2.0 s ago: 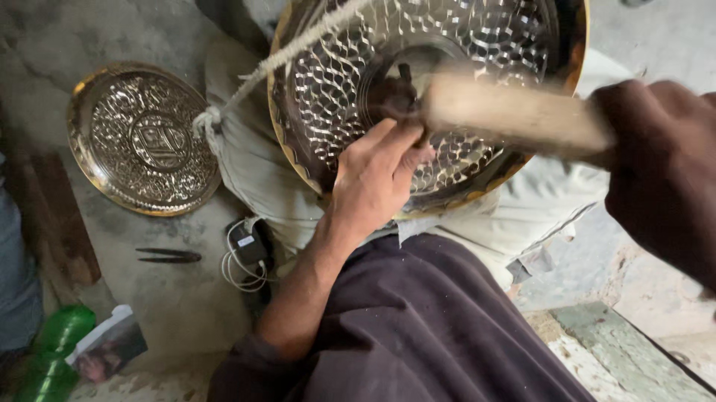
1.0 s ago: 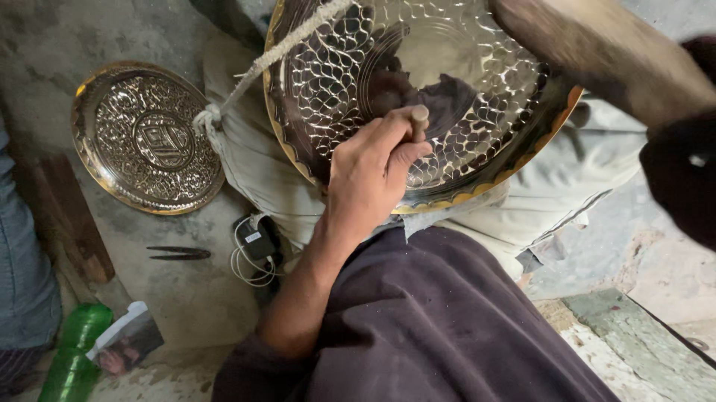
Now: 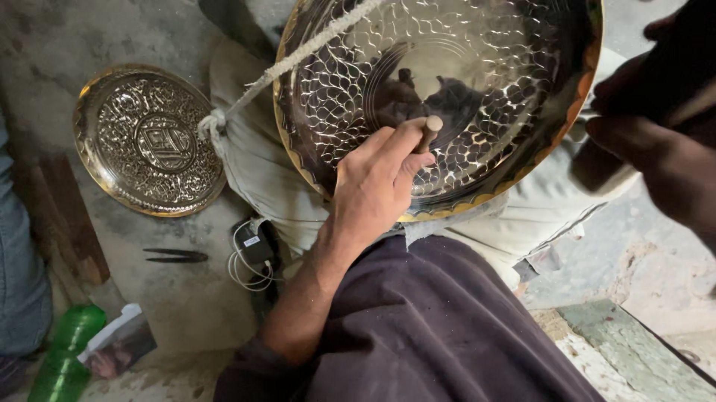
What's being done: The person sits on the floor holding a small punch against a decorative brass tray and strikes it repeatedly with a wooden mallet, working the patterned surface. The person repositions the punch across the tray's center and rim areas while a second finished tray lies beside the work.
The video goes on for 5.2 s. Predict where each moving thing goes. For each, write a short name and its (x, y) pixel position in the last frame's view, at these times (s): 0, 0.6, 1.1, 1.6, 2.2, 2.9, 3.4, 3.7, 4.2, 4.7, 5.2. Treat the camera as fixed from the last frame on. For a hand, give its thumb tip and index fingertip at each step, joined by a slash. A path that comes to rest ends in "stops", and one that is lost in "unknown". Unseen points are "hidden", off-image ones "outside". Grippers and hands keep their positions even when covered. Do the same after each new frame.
wooden mallet: (660, 89) (541, 95) (560, 85) (686, 79) (630, 99) (610, 126) (677, 140) (611, 114) (558, 148) (549, 158) (581, 98)
small metal punch: (428, 134) (429, 135) (429, 131) (456, 109) (485, 115) (486, 121) (469, 124) (476, 124) (471, 127) (475, 131) (451, 122)
left hand: (431, 155)/(430, 119) (433, 153)/(433, 119) (431, 150)/(434, 115) (454, 134)/(461, 94) (471, 136)/(488, 101) (466, 138)/(493, 107) (462, 144)/(478, 108) (464, 143)/(485, 109) (462, 144)/(488, 112) (453, 144)/(484, 116) (444, 139)/(464, 108)
right hand: (613, 117)/(590, 85) (620, 111)/(621, 82) (624, 125)/(590, 92) (625, 163)/(660, 125) (645, 147)/(673, 117) (624, 178)/(645, 148) (605, 171)/(627, 137) (607, 168)/(619, 147) (601, 192)/(607, 175) (594, 212)/(605, 174) (613, 163)/(617, 114)

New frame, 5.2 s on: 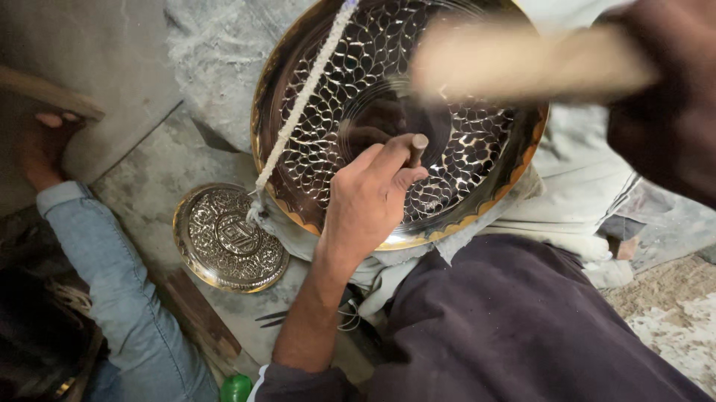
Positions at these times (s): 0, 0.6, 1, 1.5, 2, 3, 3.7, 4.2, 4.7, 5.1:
wooden mallet: (543, 65) (577, 60) (578, 53) (504, 121) (576, 33) (442, 137) (451, 114) (455, 119) (535, 53) (456, 83)
small metal punch: (415, 152) (421, 152) (405, 160) (405, 169) (378, 176) (387, 183) (386, 179) (387, 178) (379, 186) (379, 184)
left hand: (418, 167)/(418, 137) (417, 167)/(421, 133) (414, 174)/(409, 147) (414, 175)/(407, 150) (397, 182)/(376, 165) (404, 180)/(387, 177) (403, 183)/(387, 176) (403, 185)/(384, 171) (401, 188)/(381, 181) (400, 188)/(380, 182)
right hand: (614, 111)/(588, 65) (613, 122)/(574, 70) (613, 113)/(564, 68) (615, 112)/(561, 65) (620, 86)/(592, 8) (547, 98)/(492, 60) (568, 126)/(520, 78) (570, 117)/(515, 74) (553, 113)/(514, 83) (545, 96)/(524, 70)

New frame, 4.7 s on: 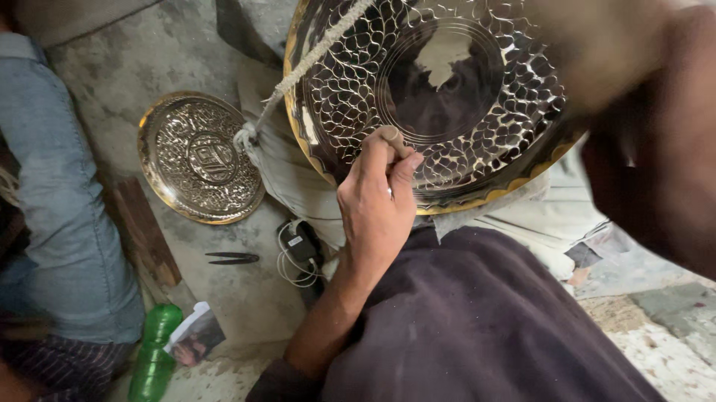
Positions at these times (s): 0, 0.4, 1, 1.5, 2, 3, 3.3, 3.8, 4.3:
wooden mallet: (604, 50) (515, 55) (480, 107) (485, 97) (603, 66) (564, 84) (698, 31) (543, 107) (612, 67)
small metal punch: (396, 143) (396, 141) (398, 151) (401, 143) (418, 136) (437, 132) (438, 130) (434, 136) (442, 132)
left hand: (418, 152)/(399, 139) (416, 151)/(398, 140) (417, 150)/(399, 133) (418, 149)/(401, 132) (428, 153)/(423, 118) (438, 157)/(439, 115) stops
right hand: (594, 120)/(570, 76) (602, 96)/(592, 62) (607, 102)/(572, 61) (618, 89)/(568, 57) (663, 150)/(657, 68) (623, 129)/(603, 82) (631, 141)/(642, 71) (642, 137)/(626, 70) (648, 137)/(608, 81)

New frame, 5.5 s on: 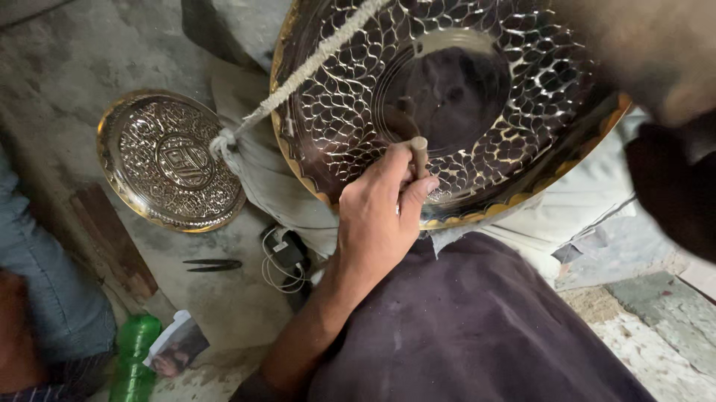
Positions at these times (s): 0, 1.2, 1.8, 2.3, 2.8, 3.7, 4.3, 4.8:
wooden mallet: (654, 56) (520, 125) (525, 125) (523, 134) (588, 72) (629, 85) (538, 138) (537, 123)
small metal punch: (421, 157) (424, 161) (425, 161) (427, 163) (432, 152) (433, 158) (434, 163) (437, 157)
left hand: (435, 176)/(418, 156) (435, 176)/(421, 148) (433, 176)/(422, 144) (435, 177)/(425, 139) (436, 179)/(428, 136) (447, 182)/(429, 155) (447, 181)/(431, 161) (445, 182)/(435, 153)
right hand: (636, 130)/(584, 84) (655, 134)/(628, 70) (653, 140)/(610, 90) (659, 164)/(615, 96) (653, 160)/(614, 110) (594, 56)/(566, 50) (660, 171)/(620, 128) (652, 201)/(626, 143)

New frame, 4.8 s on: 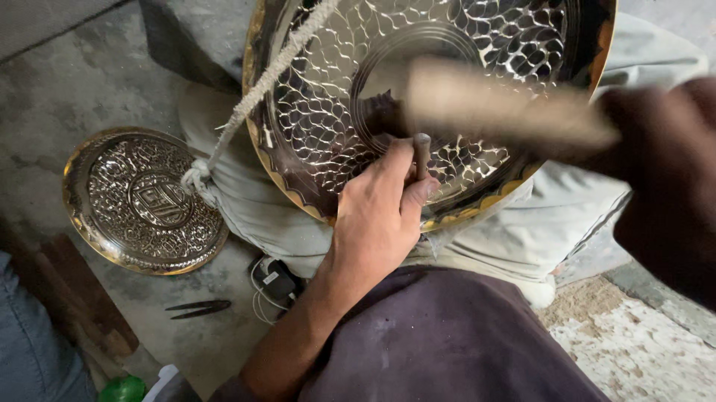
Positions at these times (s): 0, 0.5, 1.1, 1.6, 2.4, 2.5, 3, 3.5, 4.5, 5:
wooden mallet: (515, 112) (536, 120) (657, 141) (655, 134) (526, 83) (515, 86) (537, 35) outside outside (516, 73)
small metal punch: (422, 156) (423, 155) (244, 250) (358, 217) (424, 142) (420, 147) (423, 143) (423, 145) (425, 147) (429, 154)
left hand: (433, 180)/(419, 152) (434, 179)/(422, 146) (259, 236)/(246, 233) (381, 201)/(357, 176) (450, 147)/(428, 149) (449, 147)/(428, 149) (449, 150)/(430, 140) stops
right hand: (640, 171)/(604, 118) (652, 169)/(627, 121) (604, 158)/(618, 147) (600, 155)/(616, 142) (667, 62)/(634, 4) (665, 68)/(632, 17) (661, 44)/outside (622, 43)/outside (600, 37)/outside (618, 65)/(594, 22)

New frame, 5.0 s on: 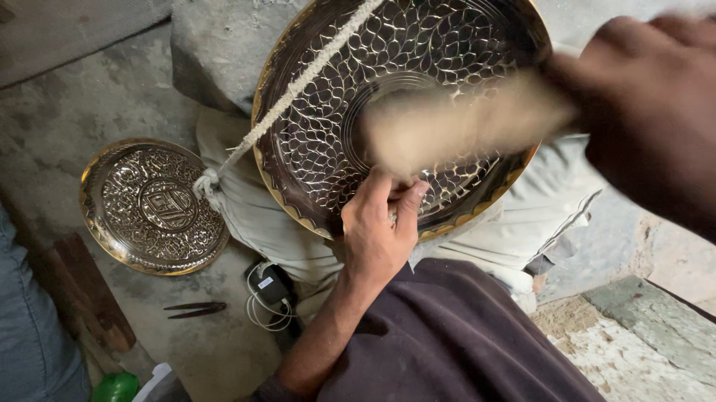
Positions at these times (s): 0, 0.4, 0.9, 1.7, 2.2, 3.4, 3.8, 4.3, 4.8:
wooden mallet: (475, 121) (495, 79) (521, 62) (528, 46) (486, 91) (483, 133) (482, 151) (498, 104) (534, 82)
right hand: (556, 120)/(533, 87) (549, 110)/(537, 59) (563, 119)/(545, 81) (565, 121)/(545, 87) (566, 124)/(561, 85) (597, 147)/(552, 90) (589, 153)/(538, 107) (583, 135)/(546, 85) (598, 143)/(568, 105)

